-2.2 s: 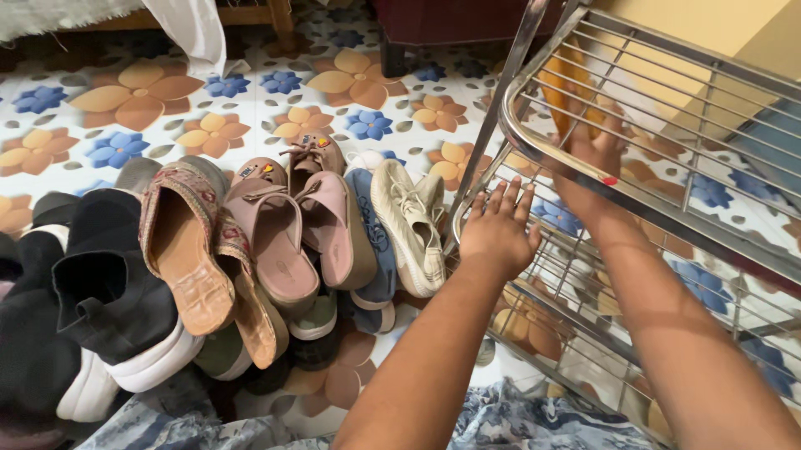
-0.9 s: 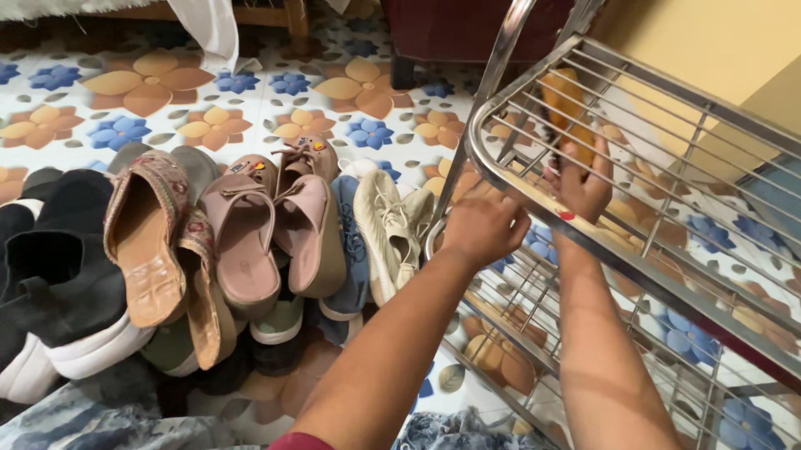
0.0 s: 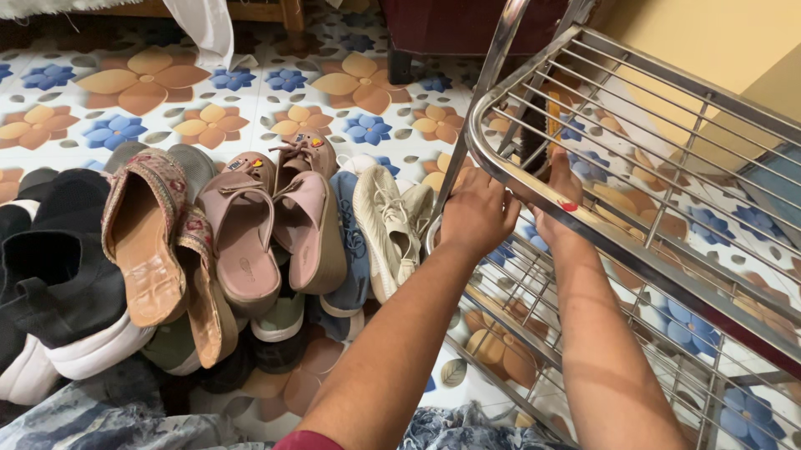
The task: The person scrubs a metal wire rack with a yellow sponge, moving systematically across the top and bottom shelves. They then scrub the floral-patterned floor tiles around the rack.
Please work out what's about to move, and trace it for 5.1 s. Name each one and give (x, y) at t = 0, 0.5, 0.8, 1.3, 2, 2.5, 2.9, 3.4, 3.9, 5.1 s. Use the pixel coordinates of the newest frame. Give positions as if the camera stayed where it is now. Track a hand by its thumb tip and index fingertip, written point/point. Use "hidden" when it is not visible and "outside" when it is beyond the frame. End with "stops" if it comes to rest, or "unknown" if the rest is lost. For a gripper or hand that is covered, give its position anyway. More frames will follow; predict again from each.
yellow-orange scrub brush with black bristles: (546, 127) (540, 126) (548, 124) (553, 125) (537, 137) (547, 120) (513, 145) (535, 130) (580, 109) (552, 126)
right hand: (566, 151)/(545, 149) (561, 150)/(538, 160) (569, 148)/(546, 148) (574, 146)/(548, 150) (564, 151)/(542, 163) (541, 156)/(540, 147) (540, 164)/(550, 145) (550, 167)/(570, 136) (561, 159)/(609, 129) (573, 147)/(554, 144)

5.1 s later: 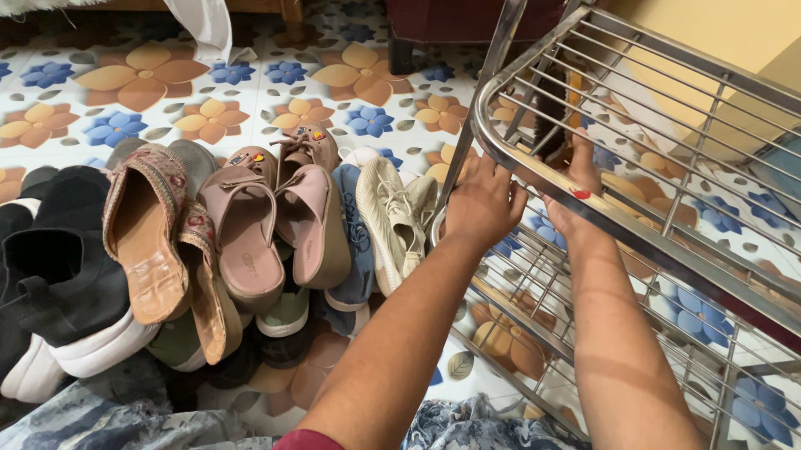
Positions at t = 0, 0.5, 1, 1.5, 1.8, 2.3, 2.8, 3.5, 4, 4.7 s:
yellow-orange scrub brush with black bristles: (559, 110) (557, 109) (554, 115) (562, 103) (592, 126) (687, 273) outside outside outside outside
left hand: (521, 189)/(508, 170) (520, 189)/(508, 164) (521, 189)/(507, 167) (520, 191)/(504, 176) (519, 192)/(501, 187) (535, 203)/(546, 167) (730, 430)/(735, 372) outside outside outside
right hand: (581, 132)/(561, 129) (574, 128)/(549, 130) (578, 126)/(554, 130) (588, 129)/(557, 131) (632, 134)/(580, 144) (734, 310)/(663, 295) outside outside outside outside

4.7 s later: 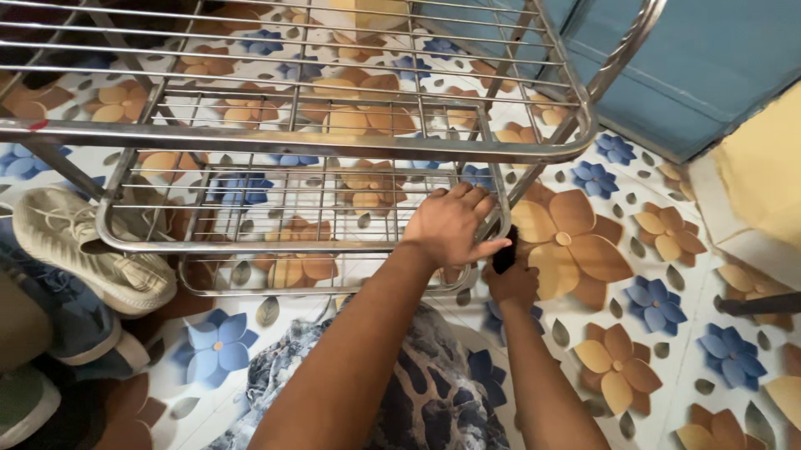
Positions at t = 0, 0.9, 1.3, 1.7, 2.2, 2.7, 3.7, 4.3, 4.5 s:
yellow-orange scrub brush with black bristles: (506, 251) (559, 229) (548, 222) (539, 216) (537, 210) (529, 198) (537, 193) (525, 201) (547, 203)
left hand: (506, 244)/(485, 196) (497, 233)/(480, 203) (491, 223)/(479, 195) (486, 219)/(477, 194) (483, 218)/(476, 201) (483, 219)/(476, 200) (479, 219)/(470, 202) stops
right hand: (484, 262)/(522, 255) (587, 234)/(559, 203) (579, 236)/(529, 207) (559, 222)/(525, 200) (564, 211)/(523, 204) (555, 205)/(520, 195) (504, 207)/(566, 183) (496, 216)/(555, 191) (509, 212)/(572, 196)

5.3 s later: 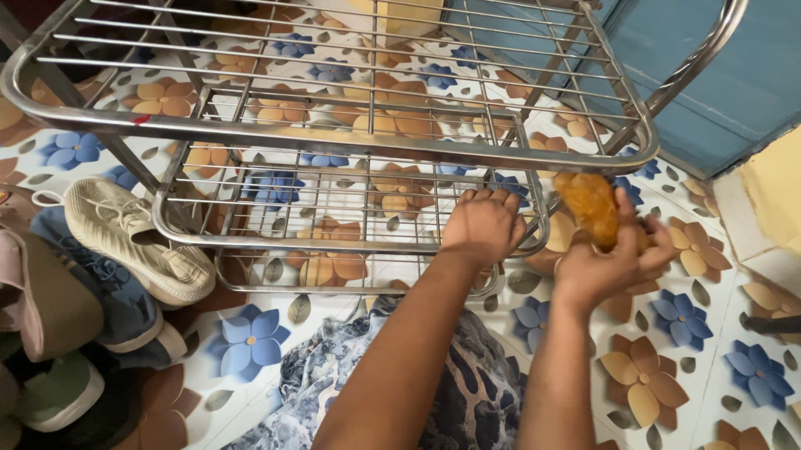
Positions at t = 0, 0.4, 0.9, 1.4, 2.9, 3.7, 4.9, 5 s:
yellow-orange scrub brush with black bristles: (593, 209) (588, 205) (583, 207) (538, 149) (526, 109) (228, 201) (313, 239) (233, 243)
left hand: (519, 219)/(507, 210) (519, 219)/(507, 210) (518, 218)/(505, 209) (513, 199)/(502, 161) (510, 196)/(500, 147) (230, 285)/(198, 230) (225, 295)/(187, 235) (222, 300)/(185, 237)
right hand: (586, 233)/(620, 197) (593, 229)/(603, 190) (579, 235)/(588, 196) (529, 167)/(546, 160) (552, 90)/(520, 105) (249, 235)/(268, 183) (302, 291)/(349, 287) (229, 297)/(282, 277)

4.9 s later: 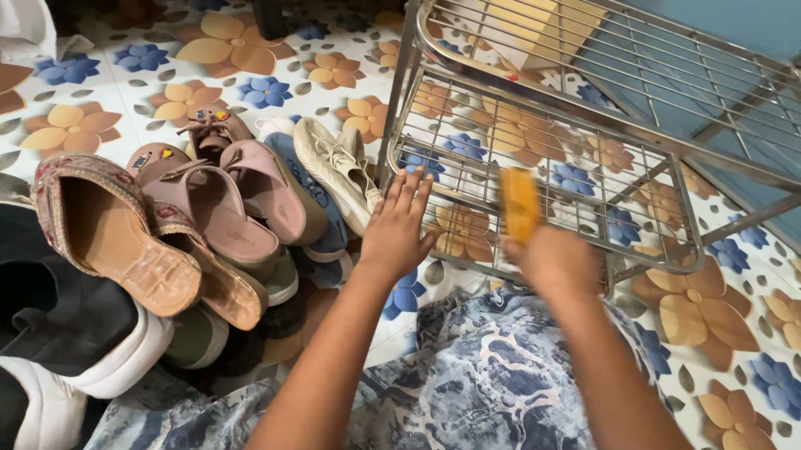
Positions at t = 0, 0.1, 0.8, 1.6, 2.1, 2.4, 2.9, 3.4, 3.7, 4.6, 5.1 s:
yellow-orange scrub brush with black bristles: (519, 206) (459, 192) (458, 224) (460, 215) (454, 224) (489, 208) (439, 221) (417, 170) (423, 146) (436, 211) (447, 229)
left hand: (438, 233)/(428, 176) (434, 236)/(427, 177) (430, 224)/(430, 215) (430, 279)/(427, 239) (434, 267)/(410, 228) (441, 267)/(411, 229) (439, 267)/(409, 230) (442, 266)/(413, 225) (443, 265)/(415, 223) (441, 257)/(412, 225) (427, 235)/(417, 215)
right hand: (502, 246)/(535, 254) (449, 234)/(484, 231) (466, 254)/(486, 248) (477, 241)/(476, 215) (472, 248)/(473, 208) (488, 238)/(502, 225) (461, 239)/(459, 205) (428, 196)/(427, 175) (424, 168)/(426, 162) (461, 232)/(451, 207) (471, 250)/(455, 219)

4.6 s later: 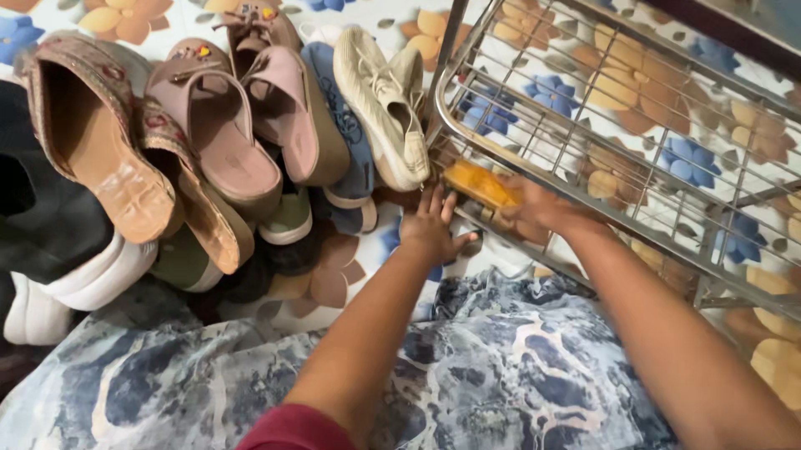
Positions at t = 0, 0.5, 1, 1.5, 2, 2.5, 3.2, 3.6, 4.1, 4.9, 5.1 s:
yellow-orange scrub brush with black bristles: (481, 185) (488, 210) (512, 231) (507, 198) (586, 173) (512, 170) (545, 194) (527, 185) (530, 169) (490, 195) (528, 168)
left hand: (473, 240)/(449, 196) (460, 214)/(455, 187) (500, 236)/(483, 186) (504, 222)/(481, 164) (500, 220)/(479, 165) (499, 218)/(475, 164) (485, 214)/(466, 167) (487, 216)/(473, 170) (476, 241)/(467, 201) (483, 229)/(476, 182) (483, 227)/(478, 179)
right hand: (504, 217)/(500, 184) (511, 241)/(501, 199) (530, 251)/(511, 214) (526, 228)/(535, 202) (572, 188)/(602, 157) (523, 208)/(540, 185) (564, 204)/(584, 180) (542, 196)/(542, 186) (543, 191)/(549, 162) (509, 219)/(506, 182) (532, 191)/(545, 167)

